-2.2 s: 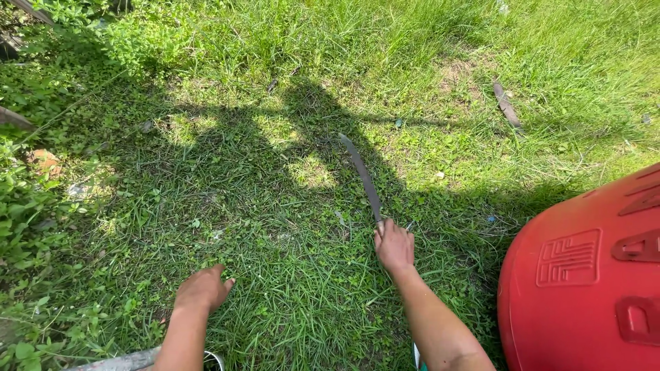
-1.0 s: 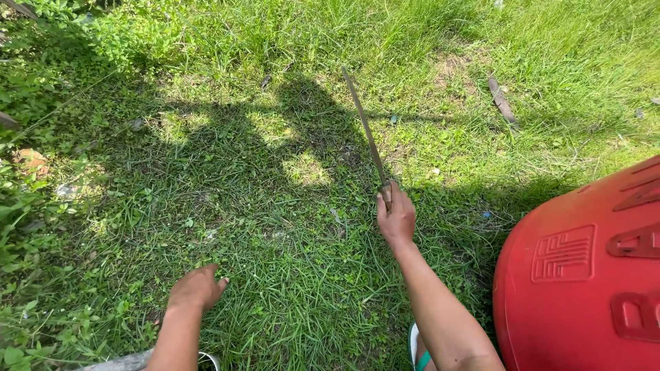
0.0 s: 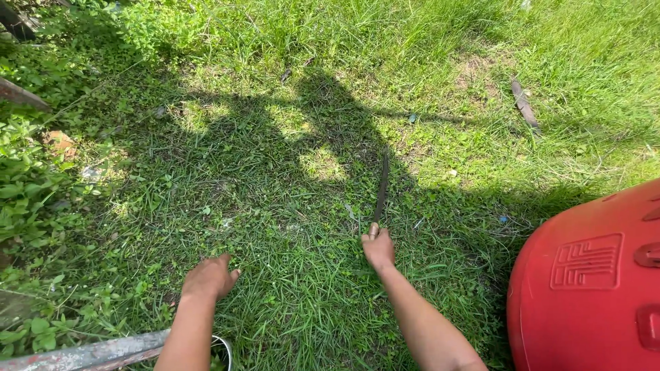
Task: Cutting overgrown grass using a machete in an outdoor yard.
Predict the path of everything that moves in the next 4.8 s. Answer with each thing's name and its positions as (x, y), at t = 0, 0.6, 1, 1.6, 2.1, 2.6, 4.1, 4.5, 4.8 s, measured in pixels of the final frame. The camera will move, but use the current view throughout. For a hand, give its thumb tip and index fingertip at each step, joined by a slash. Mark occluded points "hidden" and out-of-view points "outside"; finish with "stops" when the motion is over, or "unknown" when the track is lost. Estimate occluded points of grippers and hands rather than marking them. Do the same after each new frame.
machete with wooden handle: (382, 196) (282, 257) (357, 227) (386, 219) (402, 239) (439, 254) (419, 239) (420, 250) (395, 211)
left hand: (236, 274)/(226, 262) (229, 235)/(221, 230) (240, 235)/(231, 227) (230, 237)/(217, 234) (238, 239)/(225, 237) (246, 241)/(234, 236) (246, 243)/(235, 246) stops
right hand: (363, 240)/(370, 238) (315, 301)/(317, 281) (354, 286)/(362, 279) (368, 276)/(378, 270) (379, 286)/(386, 289) (409, 287)/(418, 291) (396, 286)/(399, 290) (402, 294)/(409, 296) (383, 269)/(393, 262)

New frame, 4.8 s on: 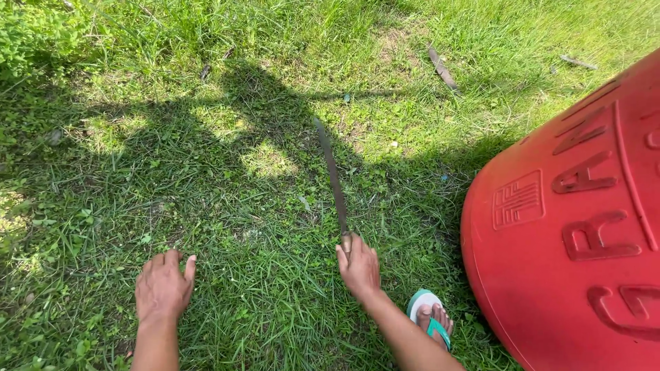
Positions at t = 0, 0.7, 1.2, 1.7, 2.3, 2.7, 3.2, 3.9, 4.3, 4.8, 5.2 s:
machete with wooden handle: (337, 191) (318, 171) (360, 157) (410, 151) (425, 166) (424, 154) (398, 103) (429, 143) (432, 132) (424, 154) (402, 156)
right hand: (339, 248)/(346, 239) (342, 221)/(351, 206) (361, 206)/(370, 204) (388, 185)/(390, 195) (407, 199)/(410, 209) (407, 190)/(411, 190) (396, 163)/(401, 157) (401, 189)/(410, 186) (412, 159)/(418, 157) (412, 182)/(411, 185) (407, 169)/(413, 160)

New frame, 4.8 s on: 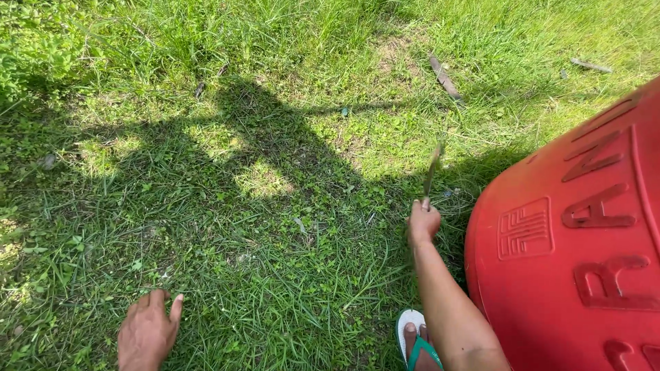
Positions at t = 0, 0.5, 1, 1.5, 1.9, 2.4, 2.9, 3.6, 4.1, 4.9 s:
machete with wooden handle: (431, 174) (409, 174) (455, 116) (338, 100) (444, 161) (316, 108) (389, 82) (398, 64) (404, 92) (483, 90)
left hand: (179, 299)/(167, 304) (182, 296)/(168, 300) (188, 290)/(173, 296) (192, 282)/(179, 289) (188, 284)/(175, 289) (187, 283)/(173, 287) (188, 285)/(174, 291) (184, 291)/(169, 297) (185, 286)/(171, 293) (173, 296)/(156, 301)
right hand: (418, 203)/(417, 207) (413, 188)/(420, 178) (422, 161)/(422, 162) (357, 167)/(362, 156) (423, 194)/(429, 198) (358, 155)/(363, 139) (384, 134)/(389, 128) (404, 114)/(412, 107) (404, 129)/(411, 138) (443, 132)/(452, 134)

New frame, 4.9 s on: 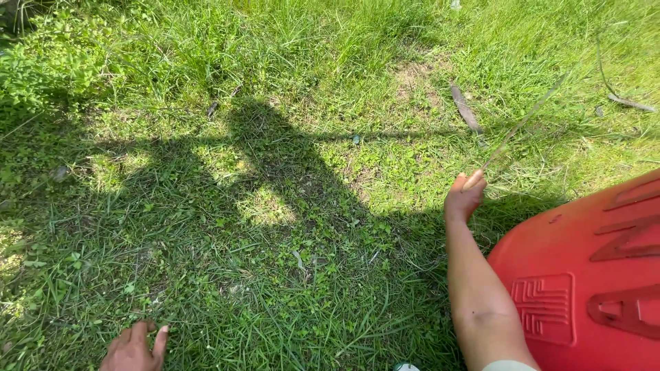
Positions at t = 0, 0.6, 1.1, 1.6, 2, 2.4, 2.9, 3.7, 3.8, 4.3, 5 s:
machete with wooden handle: (510, 135) (459, 158) (479, 146) (346, 191) (374, 170) (381, 138) (472, 169) (437, 132) (425, 141) (444, 171) (302, 249)
left hand: (167, 329)/(150, 331) (169, 329)/(154, 332) (165, 332)/(152, 334) (159, 332)/(145, 336) (159, 329)/(145, 332) (163, 331)/(148, 336) (160, 332)/(146, 333) (161, 327)/(145, 330) (163, 325)/(146, 328) (160, 328)/(145, 328) (145, 352)/(135, 347)
right hand: (464, 176)/(474, 178) (442, 182)/(449, 185) (449, 180)/(453, 186) (380, 219)/(381, 219) (396, 217)/(401, 208) (396, 192)/(400, 193) (453, 195)/(451, 201) (427, 184)/(430, 180) (422, 178)/(424, 168) (432, 204)/(434, 205) (276, 315)/(287, 305)

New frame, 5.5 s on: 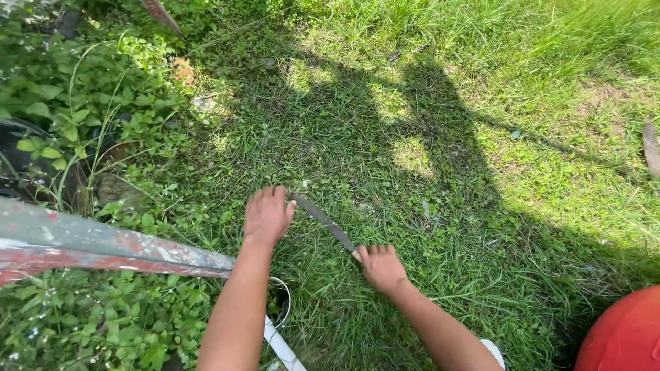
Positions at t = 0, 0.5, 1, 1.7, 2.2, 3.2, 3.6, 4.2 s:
machete with wooden handle: (332, 227) (378, 227) (411, 241) (327, 236) (362, 247) (436, 126) (350, 230) (312, 247)
left hand: (293, 206)/(281, 201) (281, 212)/(270, 202) (264, 206)/(249, 198) (253, 207)/(239, 197) (256, 208)/(241, 199) (264, 209)/(247, 199) (253, 214)/(236, 204) (224, 208)/(222, 206)
right hand: (367, 271)/(366, 254) (392, 278)/(401, 262) (449, 278)/(448, 269) (355, 263)/(359, 262) (389, 269)/(397, 272) (433, 185)/(441, 188) (369, 271)/(372, 268) (336, 285)/(341, 284)

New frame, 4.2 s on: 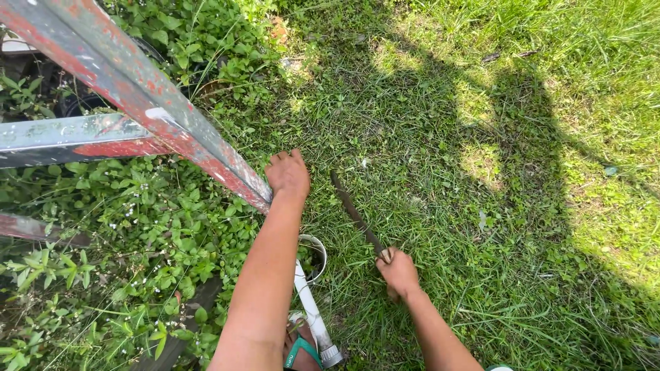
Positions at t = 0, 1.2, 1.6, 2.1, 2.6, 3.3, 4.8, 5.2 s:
machete with wooden handle: (361, 223) (349, 214) (341, 213) (345, 222) (342, 216) (364, 207) (492, 220) (345, 225)
left hand: (295, 161)/(293, 160) (294, 152)/(292, 147) (294, 142)/(294, 130) (294, 139)/(296, 126) (295, 139)/(297, 128) (299, 143)/(301, 133) (313, 157)/(312, 151) (322, 156)/(320, 149)
right hand: (375, 265)/(380, 266) (360, 253)/(363, 249) (360, 263)/(364, 255) (358, 263)/(361, 255) (357, 261)/(362, 243) (375, 256)/(381, 240) (462, 254)/(473, 254) (365, 268)/(367, 254)

